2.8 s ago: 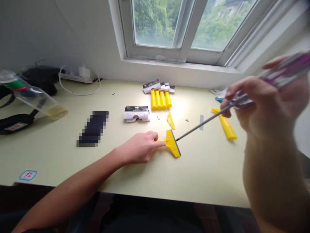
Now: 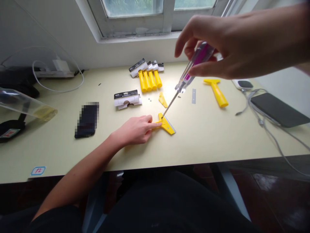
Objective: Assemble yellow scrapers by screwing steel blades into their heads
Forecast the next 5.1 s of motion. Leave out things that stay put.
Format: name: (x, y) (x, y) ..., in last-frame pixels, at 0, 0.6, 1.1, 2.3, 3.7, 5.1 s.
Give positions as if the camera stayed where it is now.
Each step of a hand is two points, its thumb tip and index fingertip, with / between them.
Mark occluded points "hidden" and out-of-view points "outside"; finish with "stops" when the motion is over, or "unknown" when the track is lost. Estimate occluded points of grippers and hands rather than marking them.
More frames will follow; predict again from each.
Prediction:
purple-handled screwdriver: (184, 82) (182, 83) (183, 83) (186, 84) (199, 83) (194, 94)
left hand: (149, 130)/(162, 126) (156, 129)/(162, 126) stops
right hand: (190, 76)/(180, 55) (187, 73)/(196, 64) (193, 40)/(201, 45) (188, 67)/(189, 56) (211, 62)/(209, 58) (192, 85)/(202, 67)

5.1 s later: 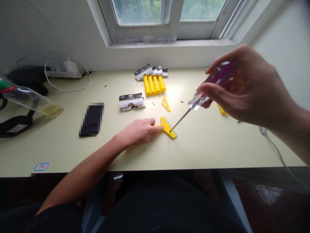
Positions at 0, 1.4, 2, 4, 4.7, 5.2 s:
purple-handled screwdriver: (199, 100) (192, 97) (195, 98) (235, 88) (185, 120) (197, 124)
yellow scraper body: (164, 127) (163, 125) (163, 126) (159, 124) (157, 120) (160, 117)
steel scraper blade: (172, 127) (171, 125) (171, 125) (167, 123) (165, 119) (169, 116)
small steel screw: (164, 123) (164, 123) (164, 123) (164, 123) (157, 115) (160, 111)
small steel screw: (170, 131) (169, 129) (169, 130) (166, 129) (165, 125) (167, 123)
left hand: (158, 132)/(164, 130) (157, 130)/(163, 128) (157, 130)/(163, 128) (152, 128)/(159, 127) (150, 125)/(158, 122) (150, 124)/(159, 119)
right hand: (198, 92)/(208, 76) (199, 89)/(193, 78) (200, 84)/(185, 75) (259, 42)/(247, 59) (177, 120)/(175, 114) (166, 115)/(163, 109)

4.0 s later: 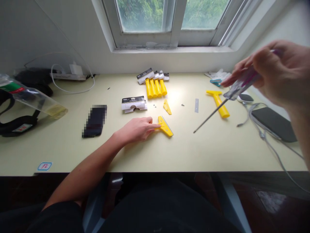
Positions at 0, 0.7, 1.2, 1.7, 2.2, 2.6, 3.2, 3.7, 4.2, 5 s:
purple-handled screwdriver: (232, 93) (185, 123) (198, 126) stops
yellow scraper body: (160, 126) (159, 122) (161, 120) (163, 120) (152, 110) (137, 99) (140, 100) (140, 101) (138, 100) (138, 100)
steel scraper blade: (168, 125) (167, 121) (170, 119) (171, 116) (187, 104) (200, 104) (199, 108) stops
small steel screw: (161, 121) (159, 118) (161, 115) (164, 115) (154, 106) hidden hidden hidden hidden hidden
small steel screw: (167, 131) (166, 127) (168, 125) (170, 126) (161, 114) hidden hidden hidden hidden hidden
small steel nut: hidden (165, 132) (165, 132) (165, 132) hidden hidden hidden (164, 130) (155, 106) (155, 107)
left hand: (153, 130)/(161, 129) (152, 127)/(159, 124) (152, 126)/(160, 121) (153, 126)/(161, 122) (146, 119)/(151, 112) (136, 106)/(137, 99) (137, 108)/(139, 102) (137, 108)/(140, 103) (135, 107)/(138, 101) (135, 107)/(138, 100)
right hand: (253, 54)/(243, 67) (178, 123)/(175, 117) (167, 118)/(164, 112) (170, 118)/(172, 120) (190, 107)/(187, 105) (202, 106)/(202, 102) (167, 130)/(164, 130) (167, 131)/(166, 131) (159, 108)/(157, 110) (149, 124)/(150, 110)

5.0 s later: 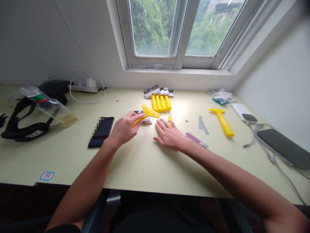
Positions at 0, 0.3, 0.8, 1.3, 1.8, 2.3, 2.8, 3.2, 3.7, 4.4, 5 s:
yellow scraper body: (146, 114) (147, 114) (149, 117) (154, 122) (163, 127) (165, 127) (165, 129) (167, 132) (169, 133) stops
yellow clamp plate: (176, 145) (176, 145) (177, 148) (173, 122) stops
small steel screw: hidden hidden hidden hidden (163, 123) (164, 124) (166, 126) (167, 128) (169, 129) (168, 126) (169, 126)
small steel screw: hidden hidden hidden hidden hidden (172, 131) (172, 129) (188, 121) stops
left hand: (143, 121)/(145, 114) (143, 121)/(145, 116) (145, 124)/(148, 119) (148, 128)/(152, 123) (155, 134)/(160, 129) (155, 136)/(161, 131) (156, 137)/(162, 132) (158, 140)/(164, 135) (160, 141)/(165, 137) stops
right hand: (154, 138)/(156, 124) (169, 150)/(166, 136) (181, 158)/(172, 146) (176, 130)/(171, 117) (167, 130)/(166, 125) (169, 134)/(169, 128) (170, 129)/(169, 131) (190, 120)/(187, 120) (171, 126)/(170, 123) (168, 131)/(167, 127) (168, 131)/(167, 126)

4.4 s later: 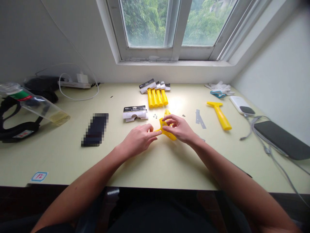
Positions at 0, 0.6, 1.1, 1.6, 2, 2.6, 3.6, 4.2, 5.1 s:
yellow scraper body: (163, 130) (164, 131) (164, 130) (165, 130) (156, 118) (209, 105) (240, 118) stops
yellow scraper with blade: (165, 96) (165, 96) (165, 96) (165, 96) (165, 96) (165, 96) (164, 96) (169, 93) (160, 124)
black and white cardboard sleeve: (166, 87) (166, 87) (166, 87) (166, 87) (166, 87) (166, 87) (165, 86) (163, 74) (162, 116)
small steel screw: (163, 122) (163, 122) (165, 122) (184, 116) stops
left hand: (153, 137)/(161, 134) (153, 137)/(162, 134) (154, 138)/(162, 134) (155, 138)/(161, 134) (153, 127)/(156, 119) (157, 135)/(163, 125) (158, 140)/(165, 136) (153, 124)/(156, 116) (158, 132)/(159, 122)
right hand: (163, 127)/(162, 122) (163, 126)/(162, 122) (167, 122)/(166, 124) (188, 115)/(185, 115) (161, 129)/(160, 123) (206, 106)/(207, 104) (161, 99)/(164, 98) (172, 102)/(172, 99) (181, 111)/(179, 111)

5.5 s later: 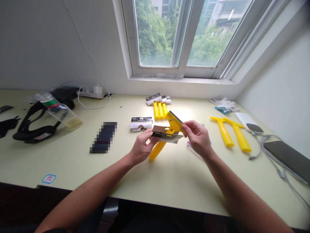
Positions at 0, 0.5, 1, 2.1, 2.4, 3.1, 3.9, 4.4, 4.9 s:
purple-handled screwdriver: (196, 152) (196, 152) (196, 152) (200, 152) (227, 129) (193, 116) (187, 123) (199, 127) (186, 125)
yellow scraper with blade: (166, 135) (185, 126) (190, 128) (156, 139) (157, 140) (159, 144) (158, 145) (160, 145) (157, 144)
black and white cardboard sleeve: (165, 135) (168, 144) (142, 123) stops
left hand: (160, 138)/(164, 135) (162, 146)/(168, 144) (134, 122)/(135, 119) (160, 137)/(161, 137) (155, 144)/(158, 140) (159, 147)/(166, 146) (159, 147)/(165, 145) (158, 145)/(164, 144) (157, 145)/(164, 144)
right hand: (182, 126)/(182, 128) (210, 114)/(206, 114) (209, 112)/(206, 114) (198, 154)/(203, 157) (219, 117)/(221, 108) (188, 109)/(195, 97) (185, 119)/(190, 98) (198, 103)/(194, 99) (202, 97)/(191, 97)

